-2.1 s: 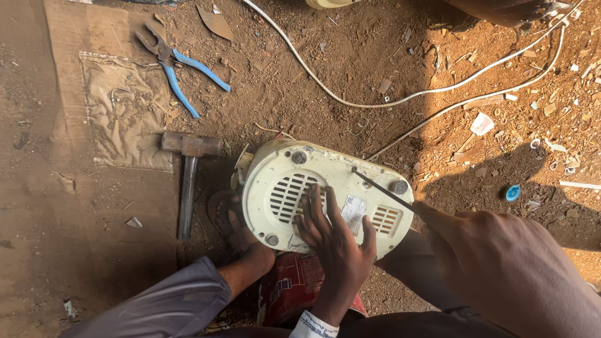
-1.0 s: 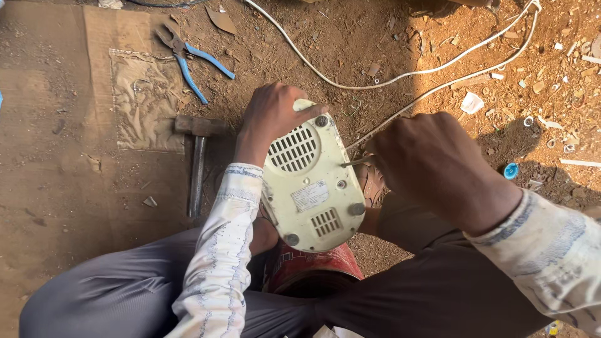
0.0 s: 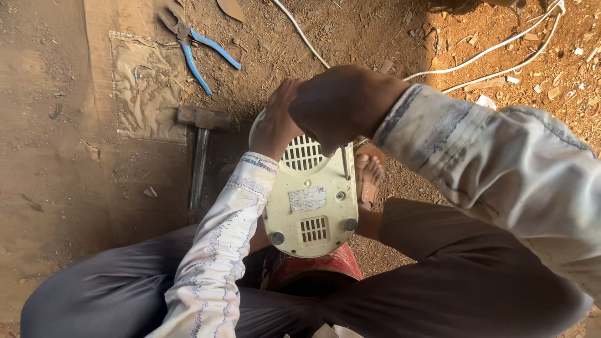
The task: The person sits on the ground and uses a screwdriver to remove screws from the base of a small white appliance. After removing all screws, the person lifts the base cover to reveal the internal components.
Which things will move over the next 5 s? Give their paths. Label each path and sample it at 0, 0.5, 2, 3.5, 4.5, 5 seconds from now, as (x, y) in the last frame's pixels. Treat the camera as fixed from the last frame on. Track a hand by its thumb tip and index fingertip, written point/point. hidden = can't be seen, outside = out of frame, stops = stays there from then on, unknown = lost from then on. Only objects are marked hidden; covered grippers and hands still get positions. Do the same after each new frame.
screwdriver with dark handle: (344, 160) (342, 131) (403, 126) (381, 182) (384, 167) (385, 158)
cream vented base cover: (306, 185) (306, 185) (306, 184) (302, 183) (303, 189) (299, 168)
white appliance body: (305, 187) (305, 187) (305, 186) (301, 185) (302, 191) (298, 170)
left hand: (321, 118)/(316, 84) (341, 115)/(329, 90) (353, 129)/(320, 116) (352, 126)/(318, 112) (356, 122)/(322, 109) (347, 114)/(319, 99)
right hand: (331, 151)/(333, 135) (312, 109)/(324, 105) (412, 136)/(434, 140) (388, 185)/(411, 182) (299, 162)/(300, 160) (404, 177)/(431, 180)

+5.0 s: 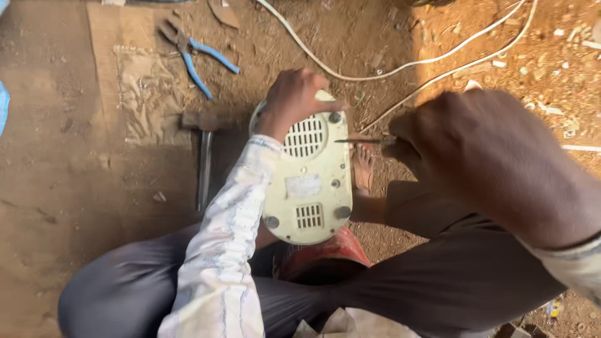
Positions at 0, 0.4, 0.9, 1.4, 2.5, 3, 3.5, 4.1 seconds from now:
screwdriver with dark handle: (380, 142) (400, 179) (393, 180) (429, 178) (383, 175) (360, 178) (385, 188) (369, 194)
cream vented base cover: (303, 172) (303, 176) (307, 177) (309, 175) (306, 176) (310, 175) (320, 176) (320, 179)
white appliance body: (302, 174) (302, 178) (306, 179) (308, 177) (306, 178) (309, 177) (317, 178) (318, 181)
left hand: (343, 117)/(317, 106) (345, 116)/(319, 101) (348, 116)/(312, 107) (349, 118)/(314, 106) (351, 119)/(315, 103) (351, 116)/(316, 103) (359, 109)/(323, 101) (367, 121)/(333, 106)
right hand: (398, 157)/(423, 157) (408, 182)/(415, 187) (400, 186)/(417, 194) (435, 178)/(435, 185) (388, 181)/(403, 186) (380, 187)/(385, 185) (391, 199)/(396, 203) (393, 211)/(398, 212)

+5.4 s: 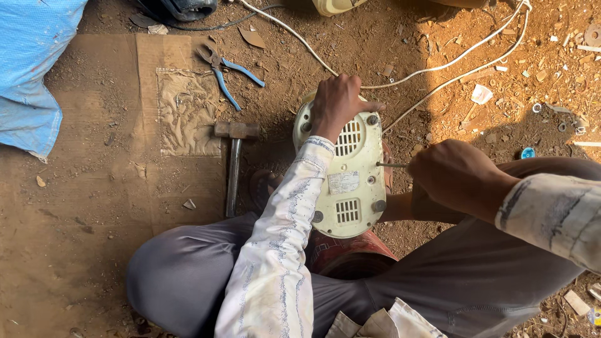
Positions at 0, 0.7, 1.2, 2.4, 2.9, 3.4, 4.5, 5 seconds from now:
screwdriver with dark handle: (402, 165) (396, 164) (402, 165) (390, 162) (395, 159) (396, 161) (390, 158) (382, 153)
left hand: (381, 109)/(349, 100) (381, 107)/(349, 100) (381, 107)/(347, 100) (376, 108)/(343, 97) (375, 105)/(342, 97) (376, 102)/(343, 96) (375, 101)/(339, 97) (374, 104)/(335, 97)
right hand: (423, 178)/(429, 177) (421, 174)/(429, 169) (422, 173)/(433, 179) (432, 162)/(432, 156) (418, 171)/(429, 169) (420, 165)/(431, 165) (412, 154)/(406, 141) (405, 154)/(397, 143)

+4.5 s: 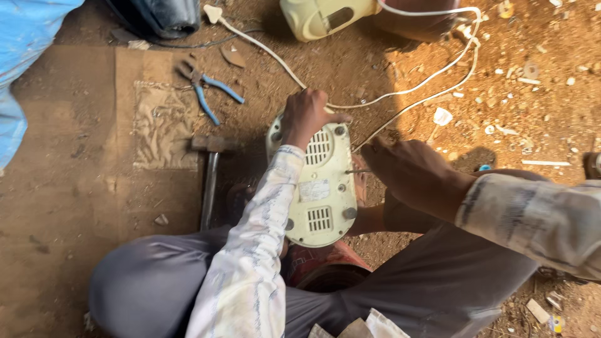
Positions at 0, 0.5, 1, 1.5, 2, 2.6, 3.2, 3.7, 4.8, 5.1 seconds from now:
screwdriver with dark handle: (364, 171) (360, 164) (369, 161) (369, 162) (373, 160) (373, 163) (429, 109) (425, 169) stops
cream vented base cover: (314, 176) (314, 175) (314, 174) (314, 173) (313, 173) (311, 173) (315, 172) (310, 178) (322, 171) (346, 155)
white appliance body: (313, 177) (333, 163) (348, 159) (356, 155) (352, 157) (351, 158) outside stops
left hand: (349, 120)/(316, 115) (349, 122)/(312, 115) (349, 120)/(311, 115) (349, 119)/(311, 113) (346, 119)/(311, 114) (345, 119)/(309, 113) (306, 76)/(294, 91) (282, 142)/(258, 127) (269, 104)/(246, 119) (263, 82)/(251, 94)
right hand: (384, 167)/(379, 155) (378, 167)/(371, 156) (379, 171)/(382, 157) (387, 172)/(394, 173) (389, 162)/(390, 153) (381, 176)/(396, 168) (428, 116)/(433, 110) (335, 178)/(355, 166) (375, 199)/(386, 196) (410, 162)/(418, 164)

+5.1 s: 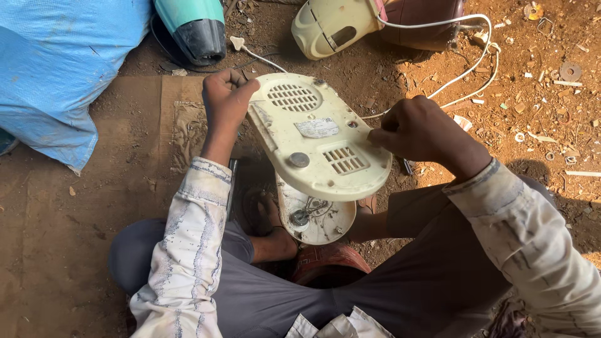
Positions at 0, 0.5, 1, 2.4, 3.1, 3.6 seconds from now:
cream vented base cover: (319, 133) (361, 112) (353, 121) (347, 117) (398, 54) (415, 47)
white appliance body: (315, 207) (315, 207) (315, 207) (337, 170) (329, 146) (318, 149)
left hand: (255, 82)/(246, 91) (297, 93)/(288, 73) (349, 147)/(349, 145) (352, 145)/(342, 160) (286, 109)/(291, 123) (309, 121)/(310, 123)
right hand: (374, 135)/(388, 140) (375, 97)/(377, 122) (377, 97)/(379, 125) (365, 106)/(369, 105) (409, 20)/(409, 20) outside

